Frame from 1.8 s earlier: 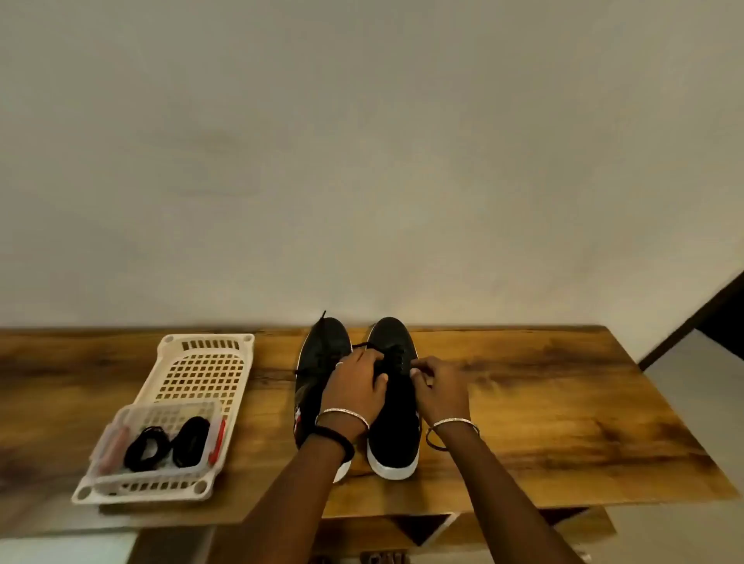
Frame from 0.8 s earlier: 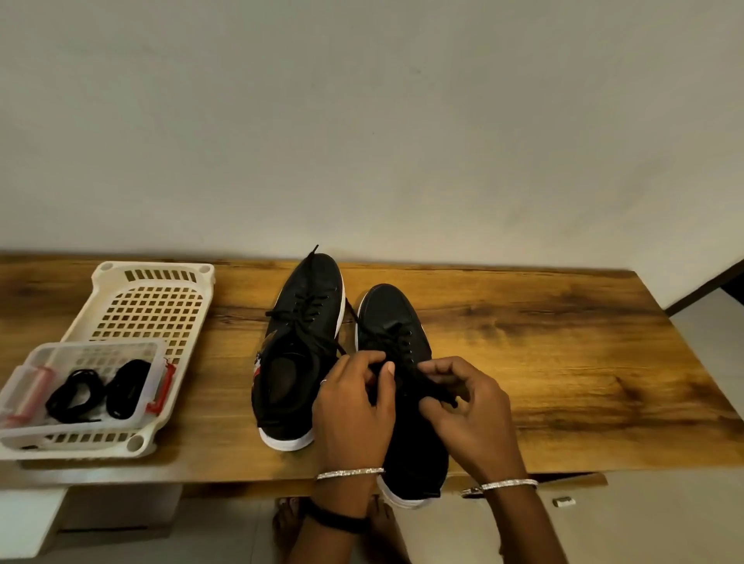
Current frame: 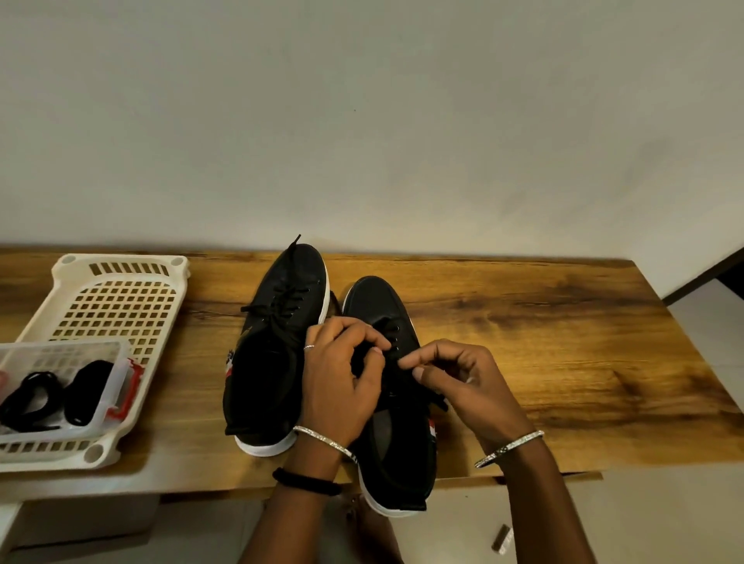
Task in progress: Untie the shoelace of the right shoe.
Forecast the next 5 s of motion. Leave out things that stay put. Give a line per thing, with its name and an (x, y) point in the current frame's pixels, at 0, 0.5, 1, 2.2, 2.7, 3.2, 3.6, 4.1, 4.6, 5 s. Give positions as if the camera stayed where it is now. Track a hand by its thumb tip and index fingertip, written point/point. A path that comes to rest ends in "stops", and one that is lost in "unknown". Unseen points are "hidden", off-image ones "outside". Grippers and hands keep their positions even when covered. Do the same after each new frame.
black sneaker with white sole: (389, 395) (386, 398) (385, 386) (400, 376) (400, 369) stops
black shoelace: (392, 355) (391, 368) (397, 363) (413, 335) (416, 333) (415, 344) (415, 343) (408, 335) (411, 341) (399, 332)
left hand: (376, 347)/(387, 346) (374, 354)/(381, 352) (360, 332)/(371, 328) (375, 331)/(386, 317) (341, 306)/(347, 320) (321, 300)/(339, 317) (379, 339)/(382, 307) (327, 315)/(349, 310) (382, 334)/(383, 309) (383, 337)/(382, 321)
right hand: (412, 368)/(401, 365) (401, 413)/(408, 385) (423, 368)/(428, 371) (440, 336)/(442, 344) (493, 320)/(489, 333) (520, 340)/(521, 352) (448, 327)/(460, 320) (481, 323)/(470, 331) (457, 339)/(472, 335) (409, 345)/(400, 335)

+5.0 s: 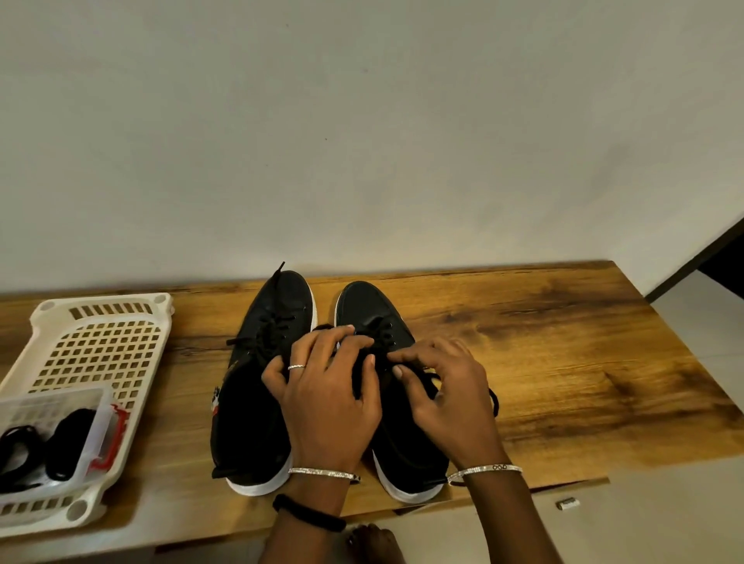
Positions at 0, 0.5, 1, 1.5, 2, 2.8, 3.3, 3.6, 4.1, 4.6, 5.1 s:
black shoelace: (387, 355) (385, 355) (384, 358) (385, 359) (388, 355) (392, 357) (389, 358) (386, 355) (392, 355) (393, 356) (417, 355)
left hand: (371, 361)/(370, 344) (395, 380)/(389, 361) (392, 386)/(380, 374) (385, 381)/(378, 379) (378, 357)/(380, 360) (386, 364)/(387, 356) (372, 361)/(375, 360) (375, 359)/(378, 357) (372, 363)/(381, 365) (396, 376)/(380, 371) (397, 374)/(385, 375)
right hand: (398, 366)/(389, 356) (402, 359)/(397, 359) (397, 366)/(393, 357) (399, 364)/(401, 361) (402, 361)/(400, 363) (403, 365)/(397, 366) (399, 362)/(394, 367) (405, 362)/(396, 355) (415, 356)/(401, 363) (411, 350)/(410, 350) (455, 341)/(460, 335)

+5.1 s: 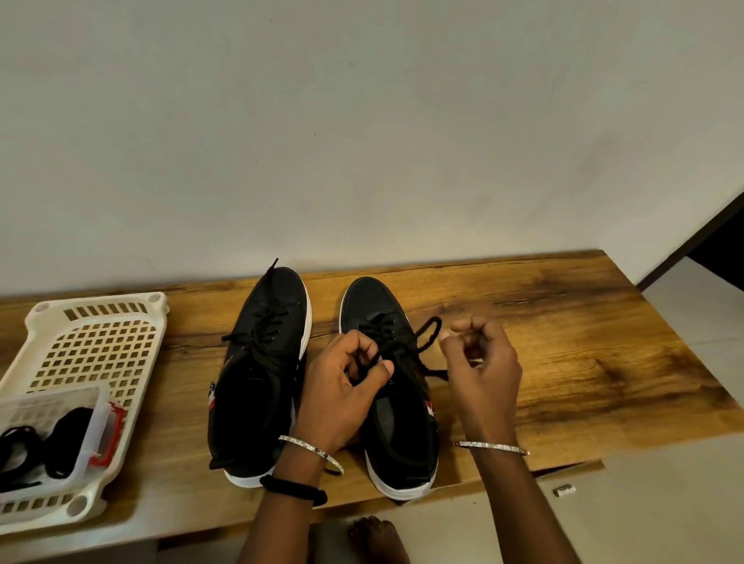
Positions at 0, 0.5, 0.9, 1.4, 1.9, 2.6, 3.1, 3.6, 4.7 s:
black shoelace: (409, 345) (428, 346) (430, 354) (393, 350) (415, 362) (396, 347) (377, 336) (376, 335) (387, 334)
left hand: (390, 364)/(378, 365) (387, 362)/(375, 367) (386, 358)/(373, 365) (287, 316)/(292, 312) (388, 351)/(403, 342) (379, 343)/(381, 347) (324, 329)/(326, 311) (336, 333)/(335, 332) (391, 352)/(386, 353)
right hand: (446, 331)/(451, 324) (502, 329)/(487, 333) (497, 336)/(553, 330) (481, 338)/(540, 337) (484, 332)/(493, 329) (412, 363)/(405, 356) (414, 350)/(411, 348) (415, 348)/(411, 344) (404, 355)/(404, 362)

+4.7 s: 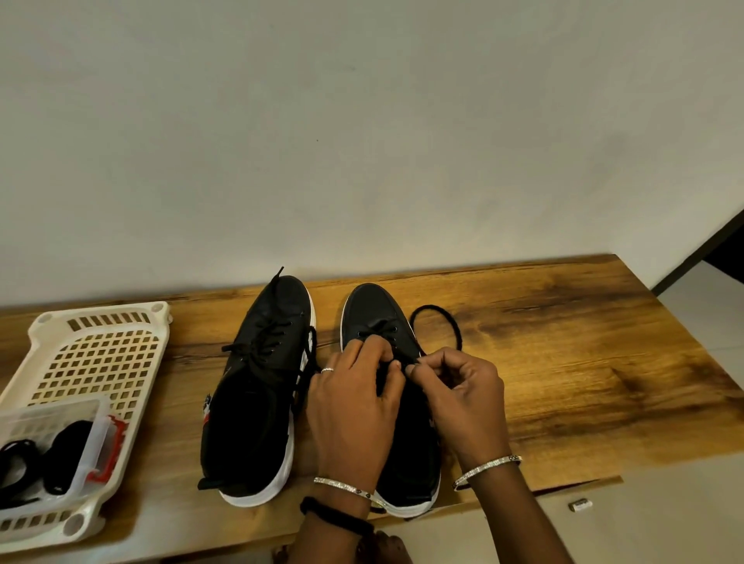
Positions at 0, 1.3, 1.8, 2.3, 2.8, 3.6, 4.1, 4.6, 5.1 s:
black shoelace: (393, 344) (389, 345) (394, 338) (392, 337) (377, 345) (385, 340) (385, 343) stops
left hand: (397, 363)/(392, 364) (358, 334)/(366, 341) (400, 367)/(405, 359) (389, 368)/(399, 350) (331, 335)/(327, 330) (333, 347)/(313, 308) (389, 383)/(381, 379) (380, 376)/(369, 381) (378, 373)/(365, 381)
right hand: (410, 366)/(410, 373) (416, 362)/(418, 370) (412, 363)/(414, 371) (413, 363)/(416, 372) (412, 363)/(417, 372) (411, 363)/(417, 370) (396, 370)/(393, 354) (405, 347)/(426, 344) (402, 351)/(399, 339)

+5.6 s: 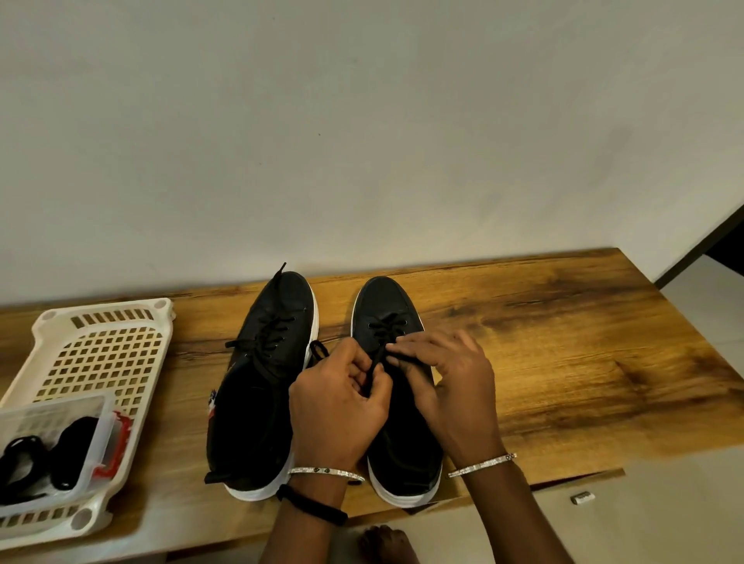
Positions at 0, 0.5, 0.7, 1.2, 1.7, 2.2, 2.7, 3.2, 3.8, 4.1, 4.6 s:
black shoelace: (391, 342) (394, 338) (410, 343) (393, 337) (394, 327) (392, 325) (393, 326) (415, 344) (395, 336) (414, 348) (400, 341)
left hand: (383, 367)/(372, 373) (383, 365)/(371, 372) (381, 364)/(370, 373) (383, 365)/(371, 373) (383, 364)/(370, 373) (382, 364)/(372, 371) (382, 364)/(372, 373) (381, 364)/(370, 374) (381, 363)/(370, 373) (381, 361)/(370, 373) (403, 354)/(401, 336)
right hand: (395, 357)/(389, 344) (407, 341)/(404, 333) (458, 330)/(465, 324) (396, 349)/(400, 346) (400, 353)/(402, 326) (393, 371)/(392, 344) (385, 369)/(393, 344) (457, 340)/(465, 345) (407, 338)/(406, 338) (449, 341)/(471, 332) (413, 355)/(413, 352)

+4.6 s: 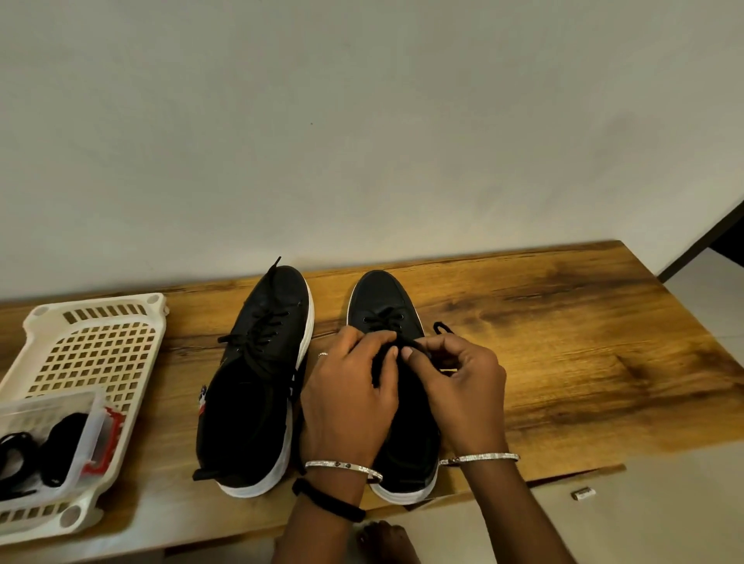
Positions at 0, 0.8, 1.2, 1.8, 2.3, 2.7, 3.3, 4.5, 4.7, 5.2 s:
black shoelace: (395, 335) (391, 335) (402, 331) (386, 326) (390, 329) (398, 327) (368, 337) (386, 327) (384, 331) (393, 334)
left hand: (398, 348)/(396, 330) (365, 334)/(361, 346) (408, 350)/(403, 339) (382, 327)/(374, 310) (367, 325)/(370, 328) (396, 348)/(398, 332) (314, 317)/(334, 320) (399, 371)/(380, 366) (394, 384)/(378, 374) (368, 363)/(355, 377)
right hand: (408, 349)/(408, 346) (416, 353)/(420, 357) (413, 349)/(417, 354) (412, 348)/(418, 355) (414, 347)/(418, 355) (415, 349)/(417, 355) (414, 350)/(419, 351) (399, 369)/(385, 335) (397, 364)/(392, 347) (417, 329)/(421, 334)

